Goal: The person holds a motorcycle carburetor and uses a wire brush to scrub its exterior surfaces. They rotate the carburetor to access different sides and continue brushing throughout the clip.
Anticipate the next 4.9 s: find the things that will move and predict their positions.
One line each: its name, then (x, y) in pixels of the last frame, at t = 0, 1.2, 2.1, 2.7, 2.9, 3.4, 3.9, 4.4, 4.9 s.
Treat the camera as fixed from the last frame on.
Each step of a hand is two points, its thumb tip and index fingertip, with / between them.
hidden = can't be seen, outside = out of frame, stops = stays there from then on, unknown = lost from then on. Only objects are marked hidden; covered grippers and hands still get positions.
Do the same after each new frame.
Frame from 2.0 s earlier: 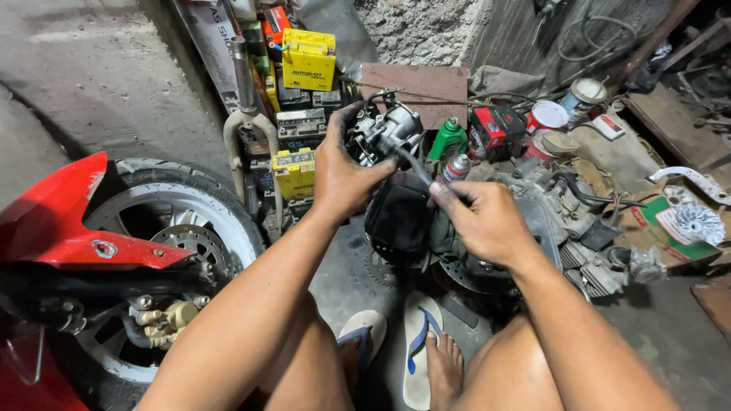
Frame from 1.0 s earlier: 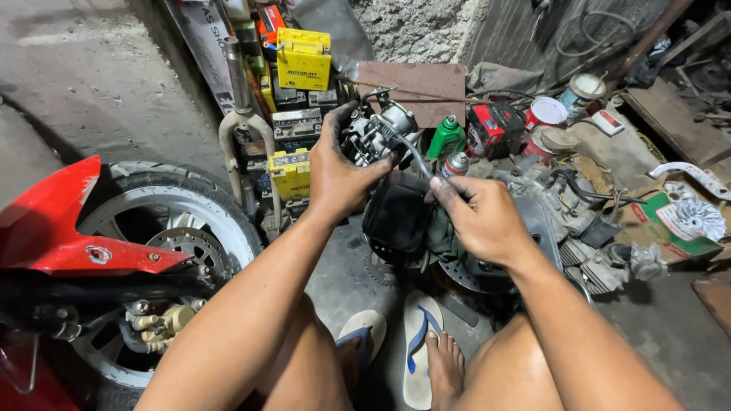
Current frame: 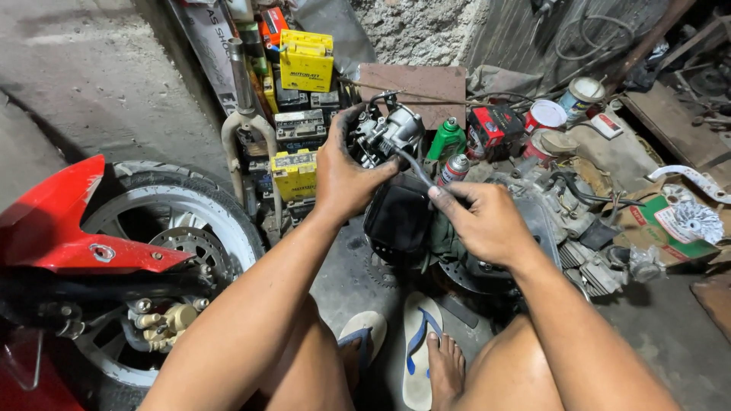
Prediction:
right hand: (439, 193)/(436, 211) (436, 192)/(431, 200) stops

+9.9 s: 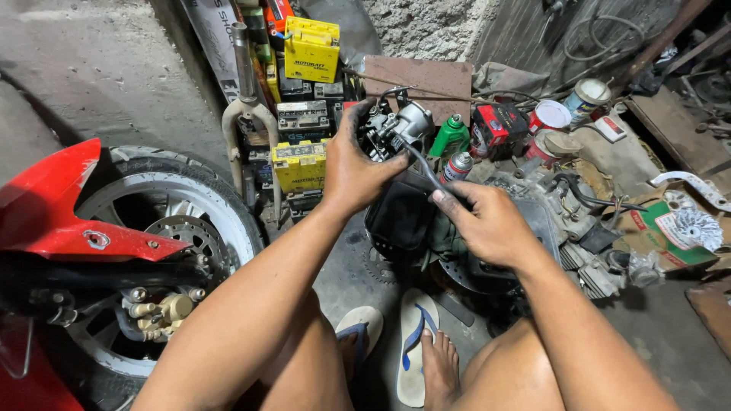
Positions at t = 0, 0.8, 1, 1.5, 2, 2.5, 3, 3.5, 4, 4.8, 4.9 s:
silver motorcycle carburetor: (394, 128) (398, 128) (396, 127) (396, 128) (396, 128) (394, 125) (400, 127) (414, 129) (440, 131) (442, 134) (435, 130)
wire brush with green-black handle: (432, 176) (436, 177) (435, 176) (434, 177) (443, 172) (450, 160) (450, 170) (465, 161) (494, 156) (493, 148) (486, 151)
left hand: (409, 152)/(370, 98) (410, 155)/(374, 98) (409, 154)/(373, 99) (408, 154)/(372, 99) (410, 153)/(371, 99) (413, 149)/(371, 95) (416, 157)/(380, 98) (424, 157)/(395, 101) (446, 164)/(429, 99) (458, 166)/(429, 94) (447, 167)/(418, 95)
right hand: (438, 194)/(430, 198) (443, 194)/(434, 200) (441, 194)/(433, 198) (437, 193)/(430, 199) (449, 186)/(443, 181) (460, 177)/(457, 170) (459, 182)/(458, 174) (470, 183)/(467, 173) (500, 177)/(497, 165) (508, 173)/(503, 156) (498, 180)/(496, 165)

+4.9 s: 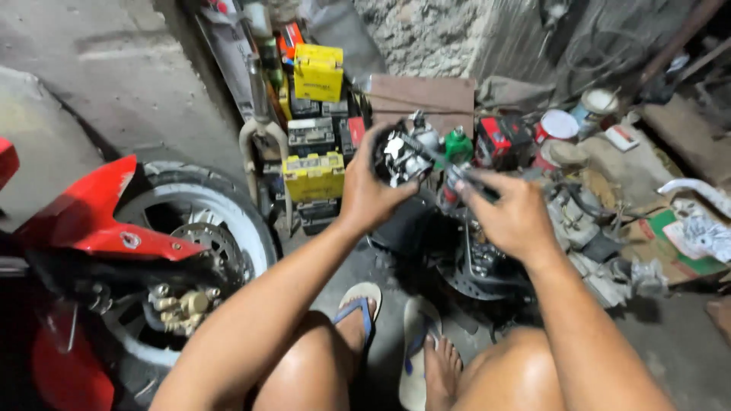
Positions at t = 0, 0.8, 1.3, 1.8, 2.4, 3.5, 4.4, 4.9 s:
silver motorcycle carburetor: (405, 152) (387, 168) (394, 169) (388, 167) (395, 163) (397, 164) (379, 165) (384, 164)
wire brush with green-black handle: (451, 169) (452, 168) (446, 174) (438, 175) (456, 171) (432, 183) (422, 187) (432, 177)
left hand: (418, 184)/(388, 122) (399, 195)/(362, 131) (408, 197)/(379, 139) (403, 193)/(371, 143) (405, 184)/(365, 138) (408, 185)/(366, 143) (397, 188)/(357, 147) (403, 189)/(364, 148)
right hand: (463, 194)/(462, 180) (467, 181)/(471, 168) (459, 193)/(460, 179) (452, 192)/(454, 181) (470, 194)/(469, 180) (443, 202)/(449, 208) (433, 203)/(440, 194) (441, 197)/(445, 187)

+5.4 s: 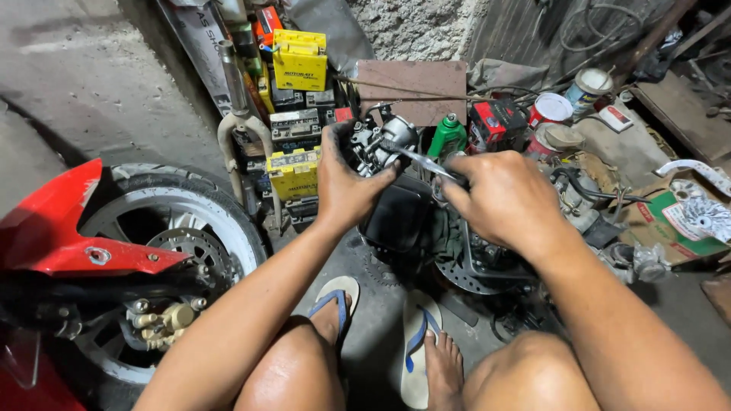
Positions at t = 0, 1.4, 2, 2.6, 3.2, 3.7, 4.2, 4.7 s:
silver motorcycle carburetor: (379, 143) (354, 136) (358, 139) (361, 138) (357, 134) (365, 137) (357, 137) (363, 135)
wire brush with green-black handle: (432, 167) (432, 158) (437, 158) (446, 151) (445, 149) (452, 154) (450, 159) (448, 175)
left hand: (402, 164)/(351, 122) (367, 151)/(320, 127) (368, 152)/(321, 131) (363, 138)/(334, 132) (343, 136)/(333, 141) (352, 135)/(345, 143) (348, 138)/(335, 143) (370, 143)/(327, 133)
right hand: (448, 185)/(451, 172) (455, 183)/(452, 168) (457, 180)/(454, 166) (471, 176)/(469, 162) (478, 176)/(472, 163) (481, 177)/(474, 163) (476, 177)/(470, 165) (461, 192)/(466, 177)

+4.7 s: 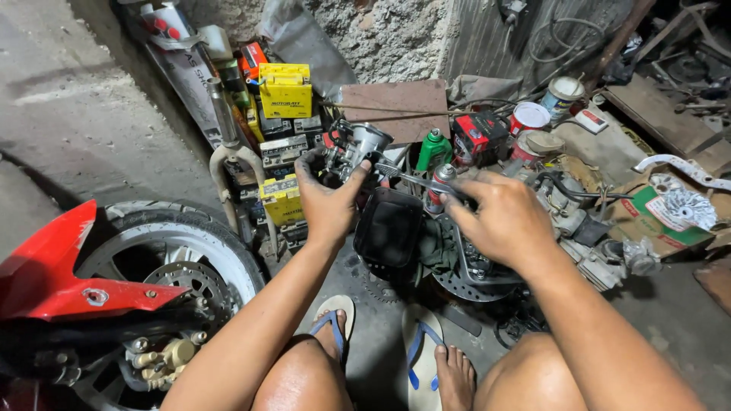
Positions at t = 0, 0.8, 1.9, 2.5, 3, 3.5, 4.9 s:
silver motorcycle carburetor: (352, 155) (352, 155) (364, 156) (366, 163) (357, 159) (370, 164) (362, 164)
wire brush with green-black handle: (436, 187) (408, 200) (423, 200) (419, 197) (414, 199) (423, 197) (412, 200)
left hand: (359, 163)/(317, 156) (373, 176)/(313, 149) (381, 176)/(324, 148) (383, 185)/(327, 148) (378, 176)/(320, 144) (391, 187)/(337, 148) (380, 183)/(325, 148)
right hand: (450, 202)/(454, 188) (409, 212)/(419, 212) (427, 215)/(434, 197) (425, 197)/(433, 198) (420, 214)/(425, 206) (437, 205)/(434, 194) (417, 208)/(420, 203)

